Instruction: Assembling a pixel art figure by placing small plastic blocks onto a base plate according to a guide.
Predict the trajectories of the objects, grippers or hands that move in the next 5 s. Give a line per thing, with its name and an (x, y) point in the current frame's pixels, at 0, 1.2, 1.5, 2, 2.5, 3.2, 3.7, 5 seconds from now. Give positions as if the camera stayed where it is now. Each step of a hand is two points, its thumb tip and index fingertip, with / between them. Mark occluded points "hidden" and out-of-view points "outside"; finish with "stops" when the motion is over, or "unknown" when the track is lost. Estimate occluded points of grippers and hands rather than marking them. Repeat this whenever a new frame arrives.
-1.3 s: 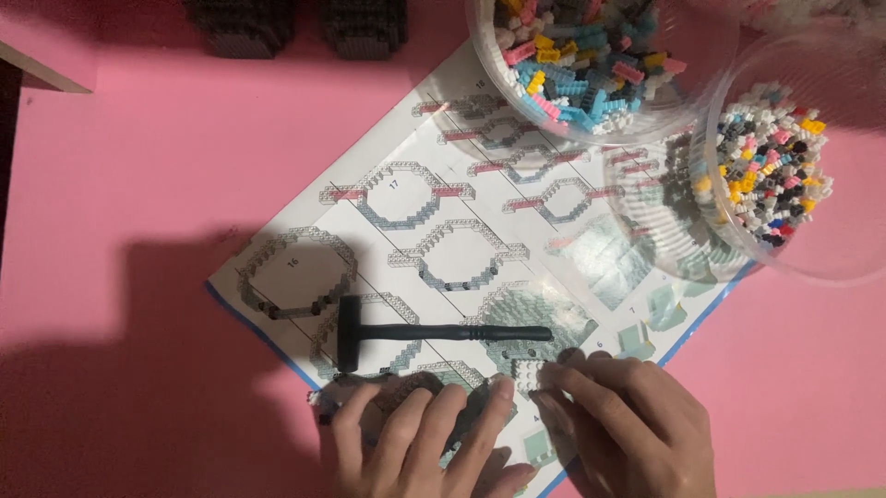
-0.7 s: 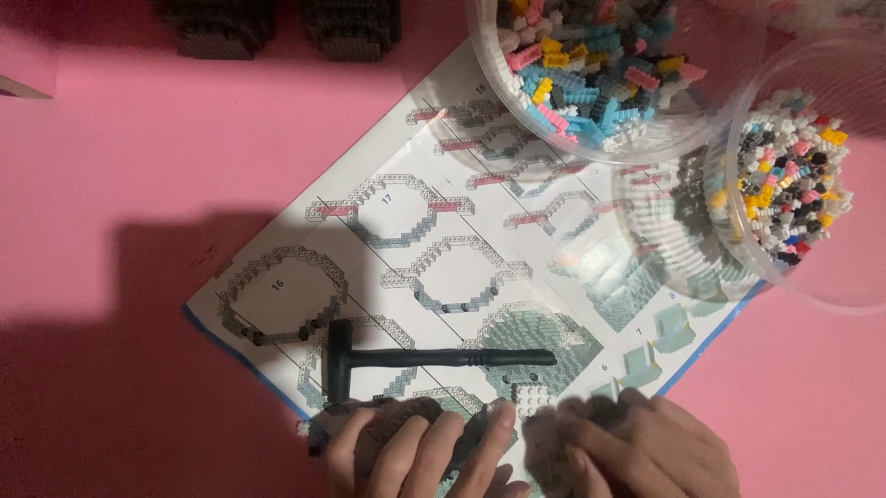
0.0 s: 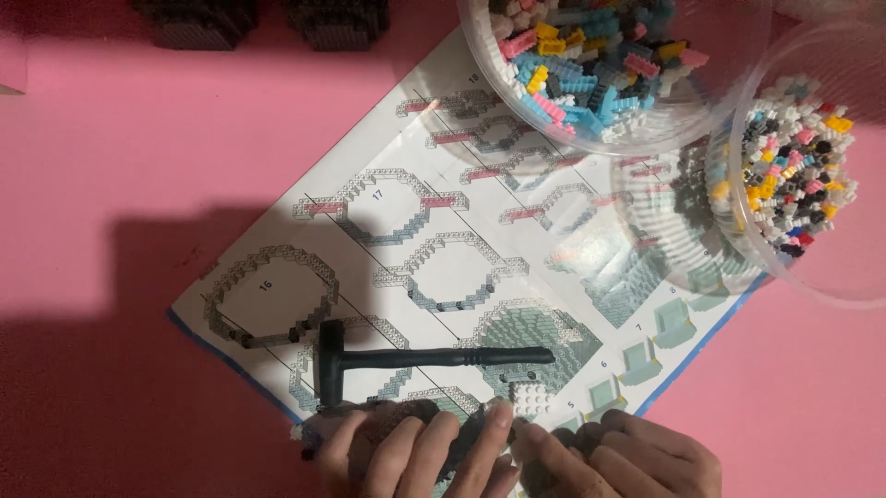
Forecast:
curved blue, black and white block assembly: (469, 429) (469, 429) (469, 429) (469, 429) (469, 429) (568, 495) (554, 330) (545, 294)
left hand: (512, 471)/(504, 407) (509, 461)/(506, 406) (510, 461)/(506, 409) (511, 473)/(501, 417) (504, 471)/(460, 448) outside outside/(454, 458) (377, 413)/(350, 357)
right hand: (529, 429)/(532, 416) (552, 417)/(539, 394) (587, 460)/(561, 408) (580, 415)/(549, 388) (522, 441)/(543, 396) (660, 494)/(694, 473) (663, 432)/(689, 425) (619, 391)/(650, 397)

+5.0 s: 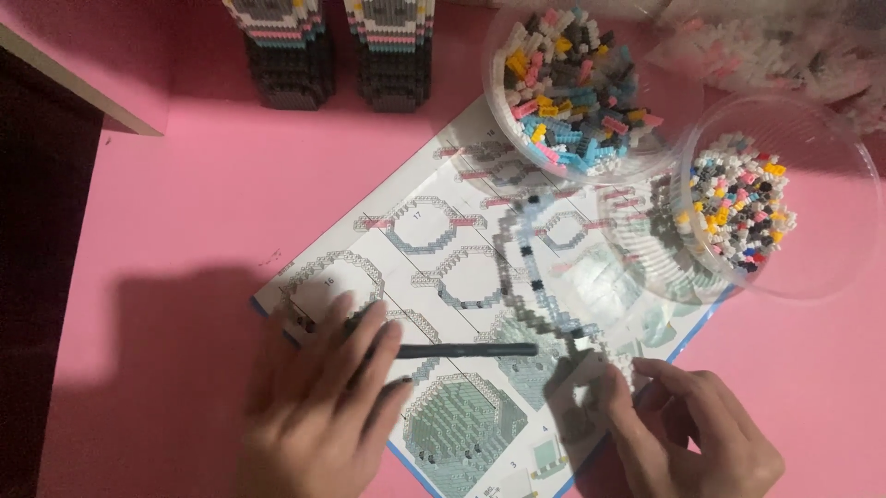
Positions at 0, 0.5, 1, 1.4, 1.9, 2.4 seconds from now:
small black mallet: (432, 351) (330, 378) (306, 369) (272, 274) (278, 260) (278, 260)
curved blue, black and white block assembly: (544, 297) (404, 302) (397, 300) stops
left hand: (412, 373)/(394, 326) (277, 392)/(276, 368) (265, 392)/(269, 358) (267, 282)/(245, 319) (467, 388)/(476, 401) (446, 353)/(501, 363)
right hand: (605, 367)/(630, 373) (466, 362)/(497, 372) (498, 377)/(515, 365) (518, 380)/(536, 366) (538, 370)/(527, 370) (647, 162)/(662, 178)

